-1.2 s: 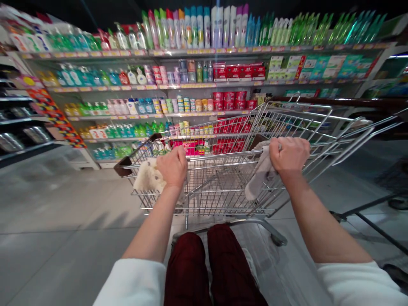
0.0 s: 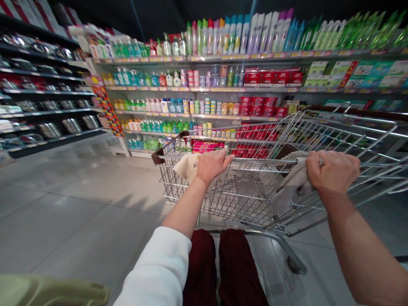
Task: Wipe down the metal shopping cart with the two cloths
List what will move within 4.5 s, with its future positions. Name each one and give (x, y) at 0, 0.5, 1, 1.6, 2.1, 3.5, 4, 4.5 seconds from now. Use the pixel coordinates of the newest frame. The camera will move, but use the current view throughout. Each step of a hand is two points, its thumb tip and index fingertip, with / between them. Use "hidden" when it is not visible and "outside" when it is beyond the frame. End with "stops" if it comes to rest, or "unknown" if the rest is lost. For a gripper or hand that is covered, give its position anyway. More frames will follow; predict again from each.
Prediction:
cream patterned cloth: (188, 167) (163, 167) (150, 165) (179, 166) (199, 165) (194, 164) stops
grey cloth: (292, 181) (293, 181) (294, 184) (280, 184) (238, 182) outside (387, 174) (311, 176)
silver metal shopping cart: (261, 177) (257, 175) (256, 174) (256, 173) (254, 168) (259, 173) (263, 171) (256, 170)
left hand: (234, 156)/(223, 159) (200, 152)/(194, 159) (179, 149)/(177, 158) (215, 147)/(210, 157) (237, 148)/(231, 157) (227, 150)/(221, 158) (228, 150)/(222, 159) (231, 148)/(224, 158)
right hand: (313, 155)/(317, 165) (313, 156)/(318, 165) (314, 156)/(320, 164) (294, 152)/(295, 161) (242, 150)/(244, 156) outside outside (334, 140)/(326, 153)

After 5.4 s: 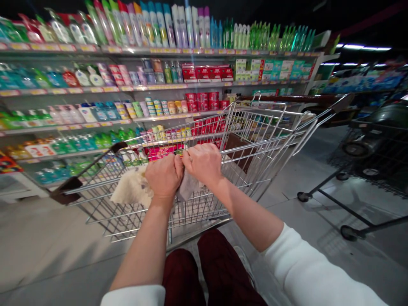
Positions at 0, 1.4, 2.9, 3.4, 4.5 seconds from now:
cream patterned cloth: (133, 187) (67, 210) (69, 205) (160, 178) (50, 208)
grey cloth: (189, 183) (221, 172) (249, 159) stops
left hand: (178, 156)/(175, 166) (107, 174)/(116, 185) (116, 167)/(120, 178) (207, 146)/(197, 156) (102, 172)/(105, 183)
right hand: (185, 151)/(191, 158) (230, 142)/(232, 152) (261, 131)/(264, 138) stops

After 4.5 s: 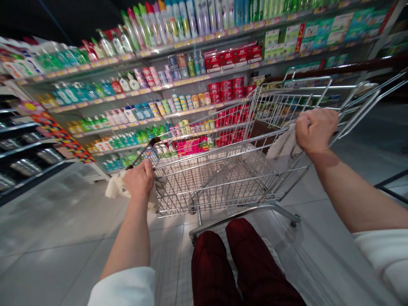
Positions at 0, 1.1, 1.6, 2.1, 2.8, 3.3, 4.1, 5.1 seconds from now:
cream patterned cloth: (119, 186) (156, 175) (157, 171) (157, 169) (159, 171) (160, 171) (169, 167) (161, 173)
grey cloth: (284, 147) (277, 145) (268, 144) (265, 143) (267, 134) (224, 145) (224, 160) (209, 159)
silver metal shopping cart: (233, 158) (235, 153) (232, 149) (230, 149) (228, 151) (232, 149) (232, 147) (236, 152)
left hand: (148, 160)/(149, 170) (183, 148)/(185, 158) (182, 146)/(184, 155) (180, 145)/(182, 154) (182, 146)/(183, 155) (182, 148)/(184, 158) (189, 144)/(190, 154) (183, 150)/(183, 160)
right hand: (301, 118)/(303, 124) (296, 117)/(293, 124) (284, 115)/(284, 122) (281, 114)/(278, 119) (274, 131)/(284, 112) (226, 148)/(219, 136) (231, 168)/(224, 165) (215, 168)/(209, 165)

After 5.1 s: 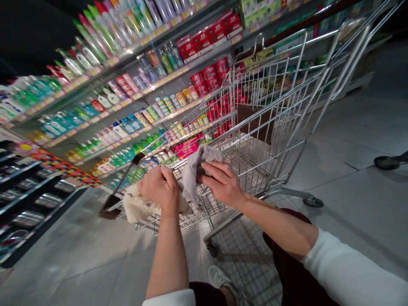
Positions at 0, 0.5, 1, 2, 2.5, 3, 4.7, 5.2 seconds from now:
grey cloth: (197, 171) (209, 196) (194, 194) (196, 202) (227, 158) (223, 185) hidden (254, 167)
silver metal shopping cart: (229, 153) (229, 154) (229, 151) (226, 154) (224, 156) (224, 160) (219, 163) (219, 161)
right hand: (206, 180)/(198, 178) (213, 197)/(211, 198) (199, 198)/(196, 198) (199, 206)/(198, 207) (224, 166)/(218, 159) (230, 184)/(227, 186) unknown

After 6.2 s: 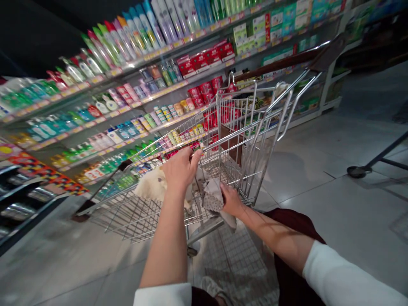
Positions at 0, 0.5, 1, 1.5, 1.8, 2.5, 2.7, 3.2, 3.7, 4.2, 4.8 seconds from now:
cream patterned cloth: (153, 185) (150, 185) (157, 180) (155, 181) (157, 180) stops
grey cloth: (215, 197) (217, 191) (205, 196) (212, 171) (209, 200) (215, 184) (218, 189) (220, 171) (232, 158) (225, 176) (245, 162)
left hand: (200, 149)/(192, 159) (198, 151)/(190, 161) (195, 146)/(189, 160) (195, 146)/(189, 161) (194, 146)/(189, 160) (191, 146)/(189, 159) stops
right hand: (215, 198)/(212, 186) (226, 190)/(216, 187) (207, 192)/(206, 193) (217, 166)/(210, 164) (214, 192)/(213, 193) (223, 183)/(216, 182) (224, 186)/(218, 187) (227, 176)/(221, 169) (237, 155)/(230, 147) (233, 178)/(226, 177) (239, 166)/(242, 154)

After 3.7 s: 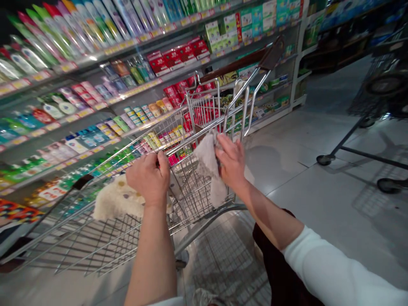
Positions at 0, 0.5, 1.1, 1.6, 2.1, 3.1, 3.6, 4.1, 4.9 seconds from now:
cream patterned cloth: (118, 200) (120, 198) (118, 198) (120, 197) (123, 195) (63, 245) (92, 234) (91, 243) (89, 246)
grey cloth: (210, 162) (206, 182) (225, 163) (231, 152) (229, 166) (240, 160) (231, 162) (208, 192) (203, 201)
silver metal shopping cart: (177, 178) (176, 177) (176, 175) (178, 176) (177, 175) (185, 170) (190, 167) (191, 170) (188, 172)
left hand: (160, 154)/(160, 168) (158, 152)/(160, 166) (158, 152)/(160, 164) (158, 153)/(159, 166) (160, 150)/(161, 162) (99, 196)/(104, 208) (124, 185)/(132, 194) (129, 188)/(137, 198) (130, 189)/(137, 198)
right hand: (215, 158)/(207, 150) (215, 183)/(207, 182) (221, 169)/(222, 156) (235, 155)/(230, 145) (233, 166)/(226, 163) (240, 156)/(239, 156) (229, 157)/(229, 146) (204, 200)/(196, 196) (200, 212)/(193, 211)

